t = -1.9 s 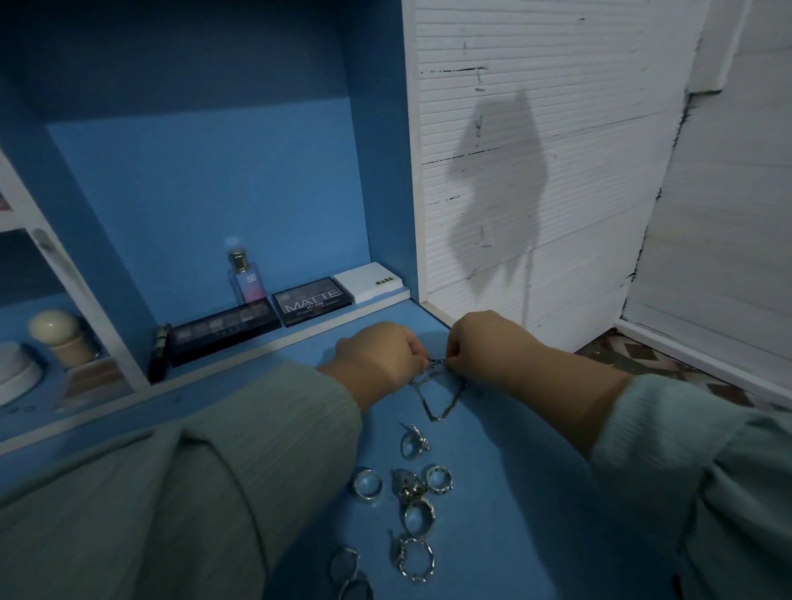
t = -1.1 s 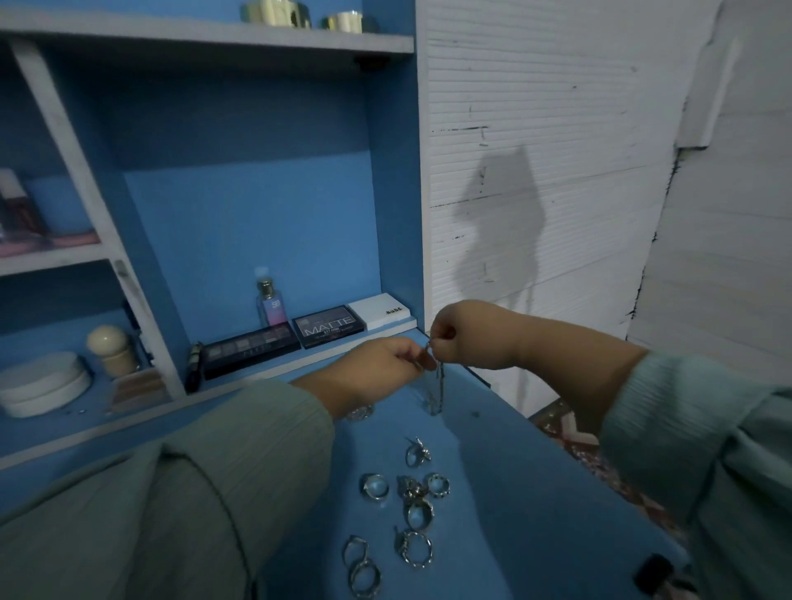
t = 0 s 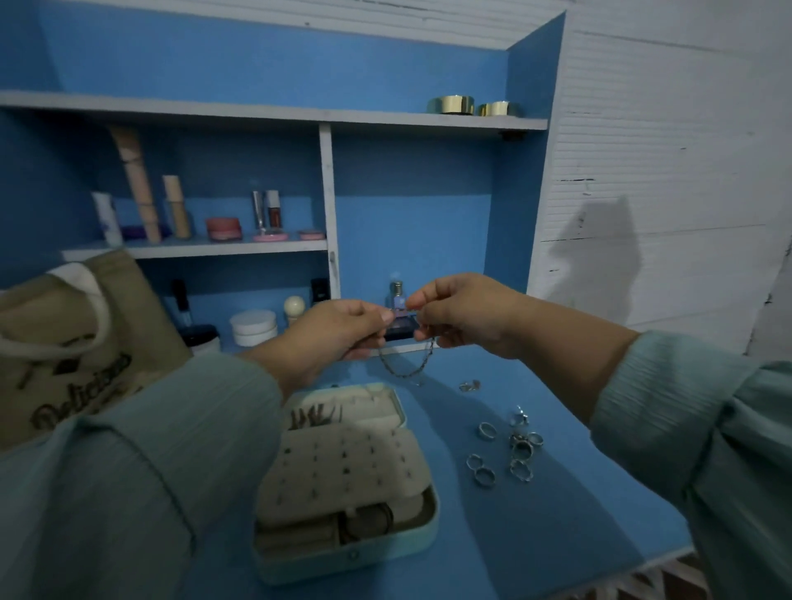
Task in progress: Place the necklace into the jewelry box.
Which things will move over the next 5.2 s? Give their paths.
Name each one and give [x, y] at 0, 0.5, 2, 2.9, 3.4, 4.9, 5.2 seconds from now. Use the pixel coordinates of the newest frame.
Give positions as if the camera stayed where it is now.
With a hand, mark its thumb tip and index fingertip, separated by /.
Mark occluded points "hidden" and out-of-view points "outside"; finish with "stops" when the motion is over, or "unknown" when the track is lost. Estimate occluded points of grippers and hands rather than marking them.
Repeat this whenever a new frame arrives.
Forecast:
dark metal chain necklace: [406, 358] [361, 408] [361, 415] [349, 411] [350, 408] [357, 409] [350, 410]
left hand: [393, 309]/[395, 318] [350, 372]/[349, 382] [354, 397]/[357, 392] [350, 421]/[348, 418] [344, 417]/[341, 417] [347, 422]/[343, 417] [346, 423]/[342, 417]
right hand: [418, 317]/[409, 307] [373, 370]/[367, 369] [368, 393]/[358, 390] [359, 405]/[357, 412] [368, 411]/[367, 426] [363, 400]/[332, 399] [366, 410]/[346, 425]

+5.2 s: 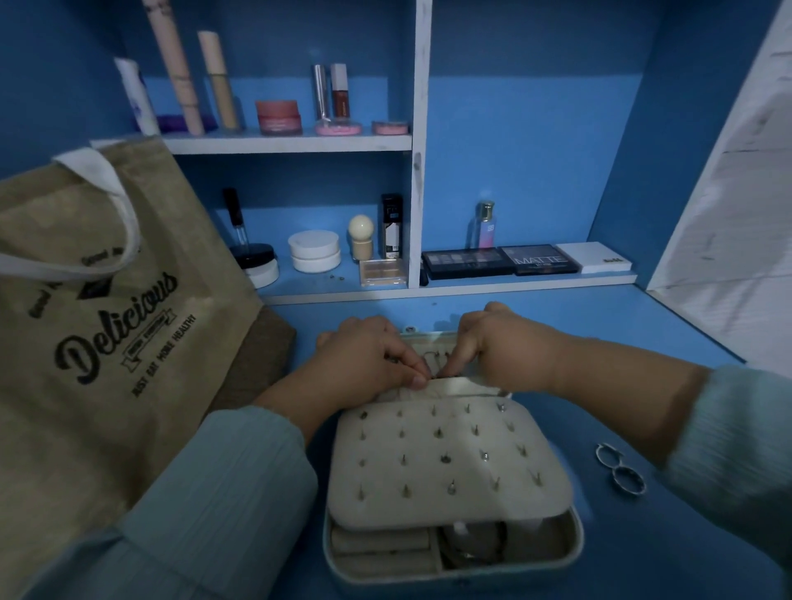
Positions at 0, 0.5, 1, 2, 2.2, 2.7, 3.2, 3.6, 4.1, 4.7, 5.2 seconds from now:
thin silver pendant necklace: hidden hidden [588, 344] [595, 326] [592, 299] [558, 264] [499, 254] [526, 311] [485, 278] [560, 296] [574, 337]
left hand: [433, 381]/[432, 376] [437, 375]/[437, 371] [552, 340]/[538, 346] [590, 302]/[587, 313] [590, 269]/[602, 283] [561, 215]/[576, 231] [478, 229]/[501, 250] [442, 215]/[454, 205] [359, 232]/[354, 174] [489, 241]/[500, 186] [569, 271]/[602, 210]
right hand: [456, 365]/[430, 380] [493, 337]/[463, 355] [623, 343]/[608, 341] [622, 302]/[622, 310] [628, 273]/[630, 284] [627, 234]/[609, 248] [640, 209]/[660, 235] [712, 164]/[733, 183] [707, 219]/[705, 192] [639, 261]/[602, 230] [629, 218]/[582, 196]

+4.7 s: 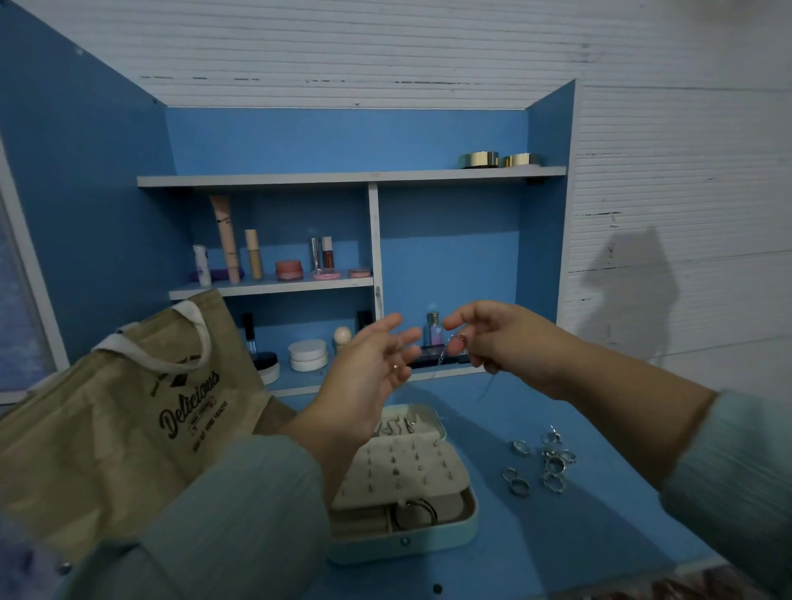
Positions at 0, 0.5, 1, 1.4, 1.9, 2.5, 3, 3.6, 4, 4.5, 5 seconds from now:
thin silver pendant necklace: [436, 361] [443, 380] [420, 379] [422, 382] [411, 384] [407, 404] [409, 419] [415, 417] [416, 419] [410, 423] [418, 416]
left hand: [397, 337]/[403, 313] [434, 349]/[448, 321] [426, 326]/[435, 298] [415, 327]/[430, 292] [386, 346]/[396, 326] [411, 369]/[413, 374] [411, 407]/[410, 405] [409, 407]/[418, 407] [412, 408]/[406, 416] [407, 413]/[409, 418] [420, 404]/[426, 401]
right hand: [465, 343]/[443, 330] [452, 324]/[429, 317] [435, 356]/[429, 328] [433, 343]/[422, 322] [451, 340]/[430, 325] [427, 370]/[426, 373] [425, 405]/[426, 404] [421, 401]/[411, 404] [424, 406]/[421, 411] [425, 411]/[413, 425] [442, 404]/[430, 422]

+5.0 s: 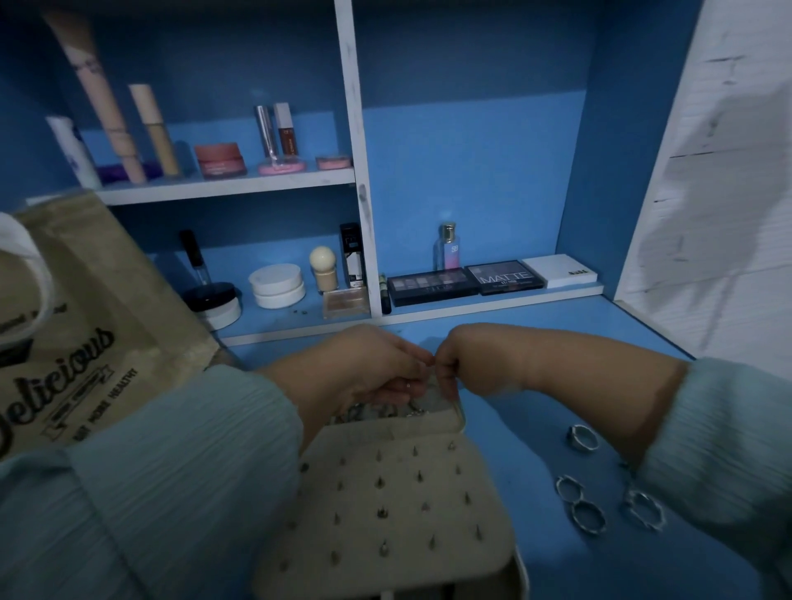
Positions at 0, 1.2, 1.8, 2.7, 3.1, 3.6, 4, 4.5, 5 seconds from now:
thin silver pendant necklace: [423, 387] [432, 399] [441, 402] [445, 398] [433, 403] [433, 403] hidden hidden hidden
cream earring panel of the jewelry box: [384, 512] [384, 512] [384, 512] [384, 512] [384, 512] [400, 499] [371, 434] [369, 389] [376, 401]
left hand: [427, 370]/[436, 364] [437, 381]/[437, 382] [436, 392]/[436, 395] [435, 406]/[444, 398] [409, 432]/[422, 421] [378, 594]/[396, 466] [294, 445]/[324, 396] [290, 368]/[298, 351] [301, 371]/[312, 369]
right hand: [461, 369]/[442, 393] [452, 379]/[429, 388] [450, 379]/[438, 376] [453, 383]/[445, 389] [465, 428]/[422, 436] [491, 488]/[431, 453] [473, 412]/[476, 421] [448, 364]/[440, 367] [442, 376]/[436, 367]

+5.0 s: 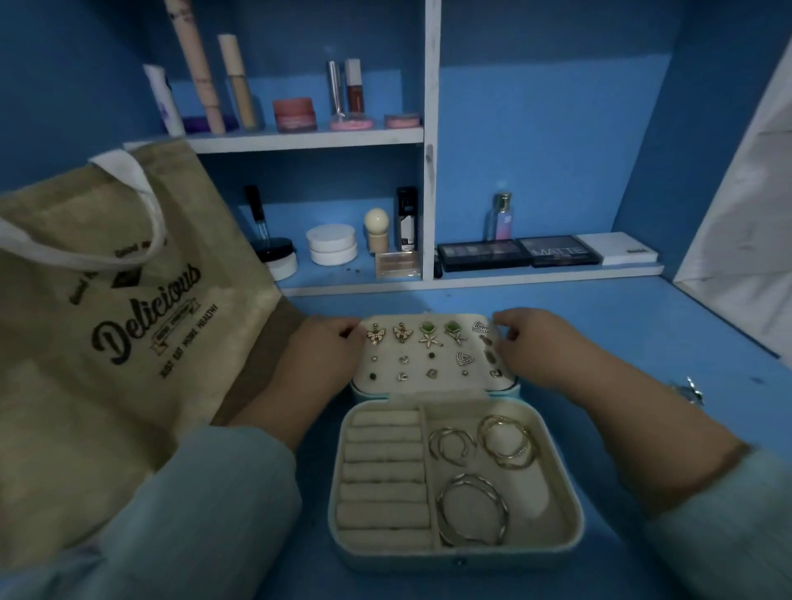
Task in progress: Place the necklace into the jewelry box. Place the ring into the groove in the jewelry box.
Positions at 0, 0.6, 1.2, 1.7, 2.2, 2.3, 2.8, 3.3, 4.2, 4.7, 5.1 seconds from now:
smooth silver band ring: hidden hidden hidden [639, 408] [639, 408] [639, 408] [625, 403] [586, 360] [369, 391] [370, 413] [369, 415]
silver ring with raised ornament: [688, 392] [688, 392] [688, 392] [688, 392] [688, 392] [688, 392] [709, 395] [652, 360] [404, 387] [388, 408] [388, 411]
left hand: [362, 321]/[369, 321] [367, 327]/[373, 322] [367, 332]/[364, 342] [505, 350]/[496, 362] [632, 438]/[625, 412] [633, 420]/[632, 398] [635, 391]/[645, 387] [595, 356]/[576, 355] [363, 381]/[380, 369] [370, 394]/[386, 388] [371, 403]/[382, 393]
right hand: [497, 336]/[489, 328] [490, 344]/[475, 325] [492, 344]/[475, 320] [596, 379]/[601, 385] [765, 417]/[718, 390] [758, 406]/[703, 377] [708, 403]/[678, 392] [644, 366]/[641, 356] [401, 386]/[400, 379] [385, 405]/[375, 393] [388, 412]/[378, 392]

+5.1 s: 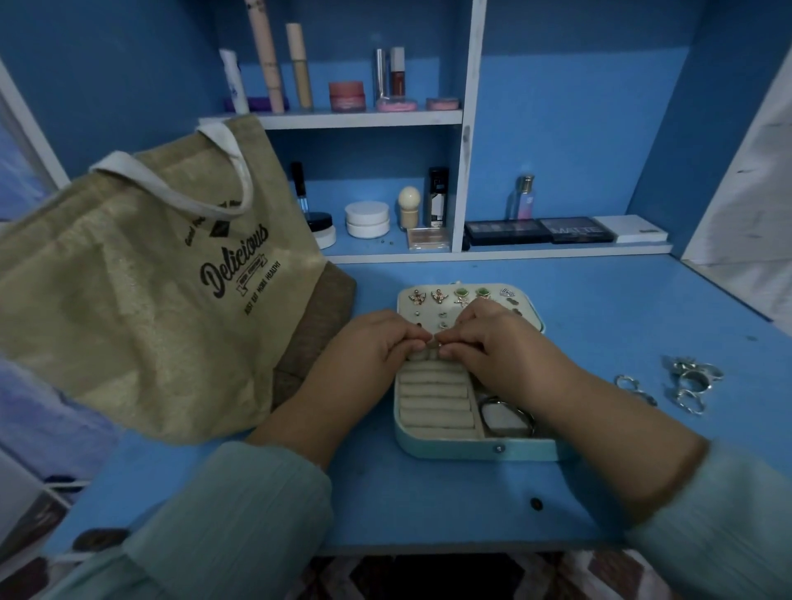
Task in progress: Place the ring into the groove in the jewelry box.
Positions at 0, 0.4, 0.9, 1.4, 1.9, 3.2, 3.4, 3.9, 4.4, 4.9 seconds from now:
silver flower ring: [682, 366] [682, 366] [682, 366] [682, 366] hidden [672, 359] [668, 348] [594, 329] [435, 352] [414, 359]
textured silver ring: [709, 372] [709, 372] [709, 372] [709, 372] hidden [715, 373] [718, 367] [654, 339] [503, 355] [459, 363]
left hand: [421, 339]/[428, 334] [419, 342]/[427, 333] [414, 361]/[415, 360] [417, 336]/[422, 341] [556, 351]/[549, 359] [680, 349]/[671, 350] [677, 338]/[661, 344] [597, 310]/[591, 326] [443, 344]/[444, 345] [417, 348]/[421, 347]
right hand: [435, 345]/[425, 332] [446, 346]/[432, 347] [441, 347]/[432, 346] [450, 341]/[439, 341] [594, 362]/[598, 370] [713, 369]/[701, 359] [720, 359]/[707, 359] [640, 324]/[642, 338] [501, 341]/[496, 353] [454, 349]/[446, 355]

